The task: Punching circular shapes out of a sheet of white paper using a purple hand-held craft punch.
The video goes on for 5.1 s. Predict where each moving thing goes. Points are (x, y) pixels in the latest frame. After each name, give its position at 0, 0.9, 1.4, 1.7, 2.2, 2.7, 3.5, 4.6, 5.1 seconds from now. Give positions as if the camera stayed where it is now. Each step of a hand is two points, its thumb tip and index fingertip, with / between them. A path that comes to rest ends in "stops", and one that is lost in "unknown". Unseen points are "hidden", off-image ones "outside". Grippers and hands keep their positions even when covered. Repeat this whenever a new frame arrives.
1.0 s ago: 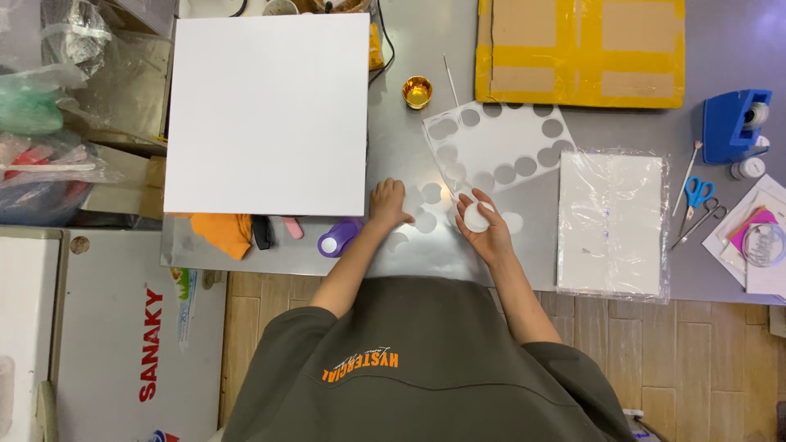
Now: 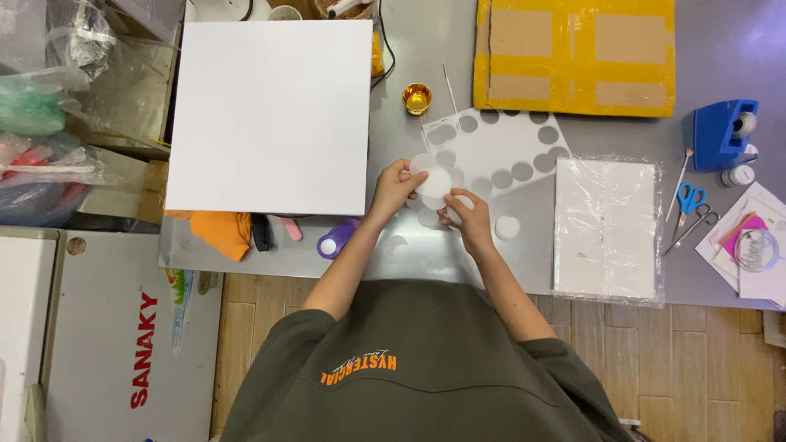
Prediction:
stack of white paper circles: (454, 210) (443, 207) (445, 198) (445, 200) (444, 201) (452, 209) (566, 293) (515, 240) (514, 243)
white paper circle: (427, 217) (427, 217) (427, 217) (427, 217) (427, 217) (427, 217) (427, 217) (427, 217) (473, 218)
left hand: (425, 173)/(421, 174) (434, 187)/(429, 186) (427, 183)/(434, 166) (433, 193)/(436, 161) (440, 212)/(446, 188) (443, 192)/(445, 185) (508, 222)/(512, 216) (459, 224)/(469, 208) (469, 224)/(477, 205)
right hand: (446, 196)/(445, 195) (447, 198)/(445, 200) (452, 194)/(451, 193) (453, 196)/(453, 196) (456, 204)/(454, 197) (458, 202)/(456, 195) (570, 291)/(576, 288) (515, 239)/(517, 214) (513, 244)/(518, 218)

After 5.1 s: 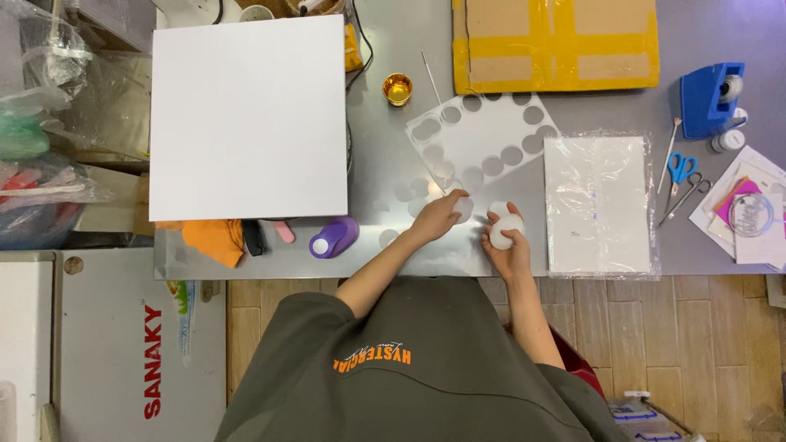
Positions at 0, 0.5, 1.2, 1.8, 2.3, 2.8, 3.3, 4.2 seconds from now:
stack of white paper circles: (505, 231) (490, 236) (478, 239) (481, 249) (457, 314) outside outside outside
white paper circle: (462, 209) (463, 215) (464, 225) hidden hidden hidden hidden hidden
white paper circle: hidden hidden hidden (438, 236) (459, 309) hidden hidden hidden
left hand: (458, 216)/(464, 195) (457, 205)/(461, 195) (467, 227)/(460, 202) (437, 263)/(447, 244) (463, 300)/(471, 296) outside outside outside
right hand: (504, 232)/(507, 205) (510, 218)/(489, 212) (494, 221)/(479, 218) (497, 236)/(481, 230) (478, 313)/(466, 301) (482, 440)/(484, 415) outside outside

